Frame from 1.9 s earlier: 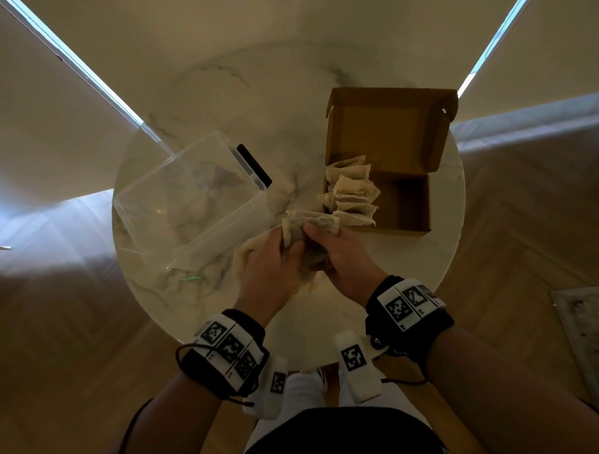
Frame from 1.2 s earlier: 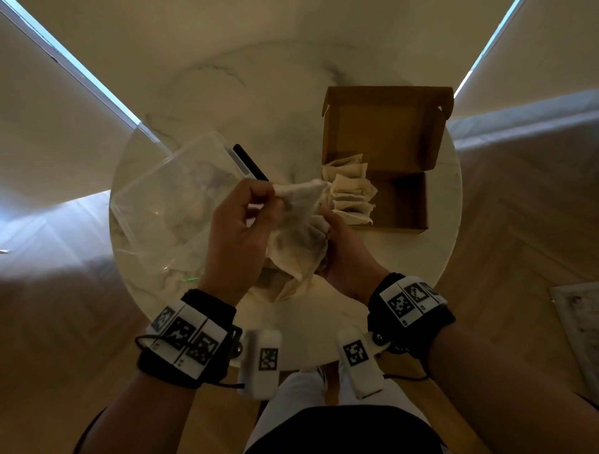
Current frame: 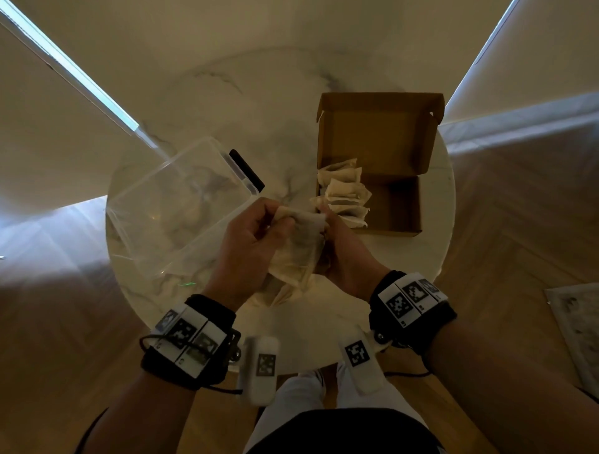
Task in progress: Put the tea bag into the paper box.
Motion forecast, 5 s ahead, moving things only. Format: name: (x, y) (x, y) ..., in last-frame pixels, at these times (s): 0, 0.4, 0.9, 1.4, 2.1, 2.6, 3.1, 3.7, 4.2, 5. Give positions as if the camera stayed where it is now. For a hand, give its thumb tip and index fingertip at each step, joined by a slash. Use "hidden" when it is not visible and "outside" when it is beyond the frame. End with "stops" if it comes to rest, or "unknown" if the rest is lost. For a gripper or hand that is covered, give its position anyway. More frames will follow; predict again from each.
stack of tea bags: (314, 257) (305, 253) (310, 243) (305, 241) (316, 249) (326, 249) (306, 269) (311, 271) (308, 273) (323, 246)
tea bag: hidden hidden hidden hidden hidden (284, 250) (293, 228) (309, 260) (303, 267) hidden
left hand: (286, 217)/(293, 219) (290, 227)/(282, 229) (293, 225)/(296, 225) (287, 229)/(288, 232) (281, 267)/(279, 255) (272, 241)/(268, 244) (278, 196)/(281, 203) (323, 243)/(329, 251) (327, 229)/(317, 226) (287, 268)/(286, 259)
right hand: (323, 206)/(291, 220) (310, 219)/(291, 223) (339, 204)/(300, 214) (303, 231)/(292, 226) (314, 234)/(306, 229) (321, 236)/(314, 233) (308, 236)/(301, 234) (304, 232)/(289, 232) (320, 218)/(285, 231) (324, 226)/(316, 223)

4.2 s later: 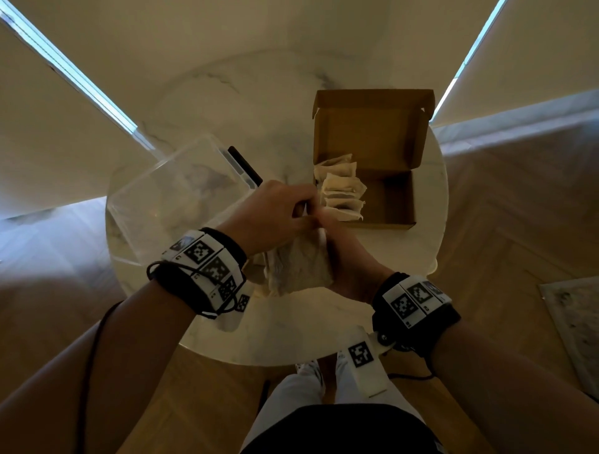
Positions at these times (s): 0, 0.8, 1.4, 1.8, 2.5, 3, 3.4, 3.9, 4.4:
stack of tea bags: (307, 260) (321, 236) (323, 238) (314, 245) (307, 258) (317, 242) (325, 235) (332, 239) (328, 245)
tea bag: hidden hidden (263, 243) (276, 244) (294, 221) (315, 235) hidden hidden hidden
left hand: (324, 217)/(314, 215) (286, 260)/(285, 251) (246, 237)/(251, 241) (266, 230)/(266, 227) (299, 211)/(291, 212) (313, 259)/(315, 260) (273, 220)/(274, 224) (289, 261)/(284, 260) (262, 241)/(259, 251)
right hand: (317, 207)/(284, 220) (322, 217)/(314, 215) (324, 221)/(316, 218) (311, 228)/(303, 231) (304, 235)/(294, 243) (327, 220)/(301, 230) (324, 213)/(315, 213) (327, 219)/(322, 222) (321, 224)/(316, 236)

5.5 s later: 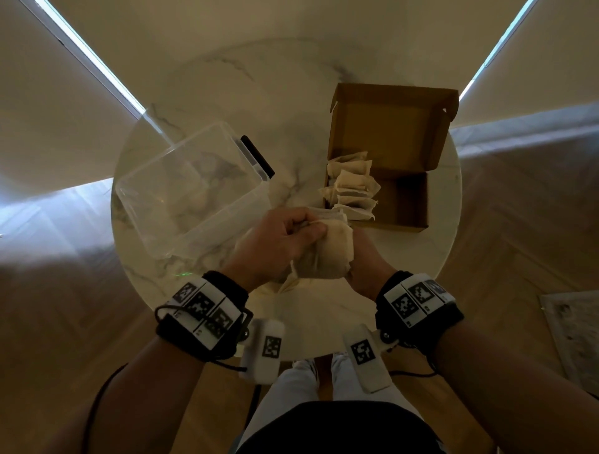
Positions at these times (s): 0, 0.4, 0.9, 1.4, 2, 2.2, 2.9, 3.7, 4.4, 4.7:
stack of tea bags: (332, 234) (331, 247) (324, 248) (326, 229) (342, 222) (343, 223) (337, 230) (337, 252) (337, 221) (337, 228)
tea bag: hidden hidden hidden hidden hidden hidden (290, 238) (337, 239) hidden hidden
left hand: (325, 223)/(335, 228) (325, 220)/(330, 230) (324, 214)/(332, 219) (306, 194)/(305, 201) (284, 242)/(283, 248) (293, 244)/(298, 233) (281, 225)/(283, 235) (313, 246)/(331, 252) (319, 229)/(319, 214) (300, 227)/(304, 230)
right hand: (329, 232)/(319, 228) (333, 236)/(321, 236) (320, 211)/(305, 218) (326, 214)/(313, 213) (354, 201)/(340, 203) (353, 204)/(342, 203) (345, 210)/(336, 212) (338, 227)/(313, 233) (335, 201)/(325, 197) (331, 209)/(325, 205)

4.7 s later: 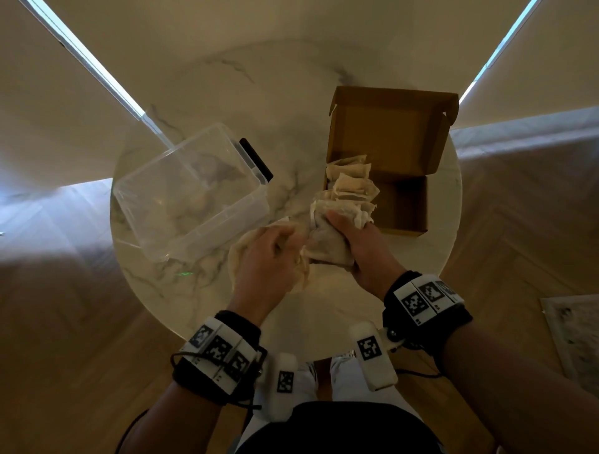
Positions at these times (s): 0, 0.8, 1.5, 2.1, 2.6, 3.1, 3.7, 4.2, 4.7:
stack of tea bags: (335, 232) (337, 245) (328, 252) (334, 252) (333, 248) (334, 246) (336, 223) (339, 221) (392, 173)
tea bag: hidden hidden (263, 251) (322, 250) (323, 243) (329, 243) (333, 210) hidden hidden
left hand: (298, 232)/(302, 234) (272, 263)/(266, 258) (254, 241)/(255, 245) (307, 227)/(310, 201) (303, 230)/(300, 238) (334, 214)/(337, 216) (331, 197)/(312, 185) (343, 236)/(335, 215) (279, 227)/(276, 237)
right hand: (329, 214)/(324, 209) (331, 228)/(328, 226) (316, 234)/(313, 239) (330, 240)/(317, 234) (335, 229)/(322, 229) (338, 216)/(316, 219) (333, 211)/(324, 202) (336, 229)/(340, 205) (389, 178)/(397, 161)

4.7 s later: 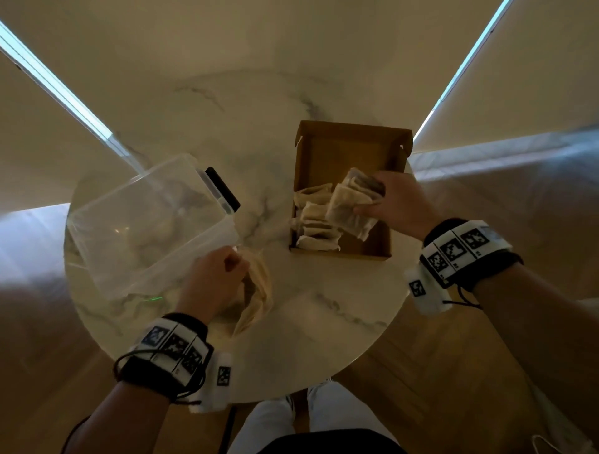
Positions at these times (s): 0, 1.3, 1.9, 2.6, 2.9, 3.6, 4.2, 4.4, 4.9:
small bunch of tea bags: hidden hidden hidden (255, 273) (256, 266) (264, 259) (268, 248) (284, 246) (288, 260)
left hand: (246, 258)/(243, 267) (248, 285)/(248, 289) (239, 294)/(243, 290) (257, 269)/(252, 272) (244, 256)/(239, 258) (275, 275)/(275, 272) (274, 279)/(280, 280) (231, 288)/(235, 293) (257, 290)/(253, 288)
right hand: (352, 209)/(359, 191) (344, 207)/(348, 178) (249, 275)/(261, 266) (241, 296)/(241, 278) (250, 256)/(251, 264) (257, 249)/(266, 261) (264, 239)/(257, 247) (288, 218)/(278, 222) (293, 230)/(289, 237)

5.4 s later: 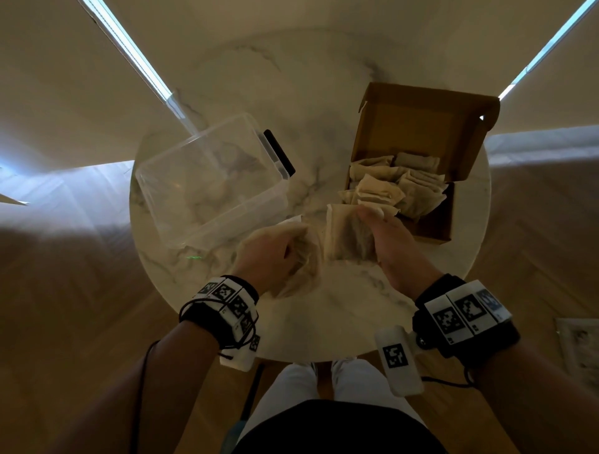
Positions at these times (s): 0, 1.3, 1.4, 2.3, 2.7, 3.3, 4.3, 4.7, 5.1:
small bunch of tea bags: (351, 232) (346, 242) (343, 249) (330, 263) (341, 261) (339, 253) (343, 260) (343, 257) (339, 266)
tea bag: hidden (326, 245) (325, 238) (332, 220) (339, 257) hidden hidden hidden hidden
tea bag: hidden hidden hidden hidden hidden hidden hidden (290, 253) (301, 237)
left hand: (298, 249)/(308, 249) (310, 234)/(327, 222) (317, 225)/(327, 215) (328, 219)/(339, 210) (325, 281)/(343, 259) (279, 255)/(286, 258) (291, 270)/(282, 250) (290, 253)/(283, 260) (306, 225)/(303, 228)
right hand: (360, 205)/(352, 212) (345, 221)/(324, 228) (346, 218)/(323, 224) (340, 236)/(323, 242) (348, 222)/(314, 239) (341, 234)/(331, 232) (344, 241)/(335, 241) (344, 240)/(334, 240) (337, 246)/(324, 249)

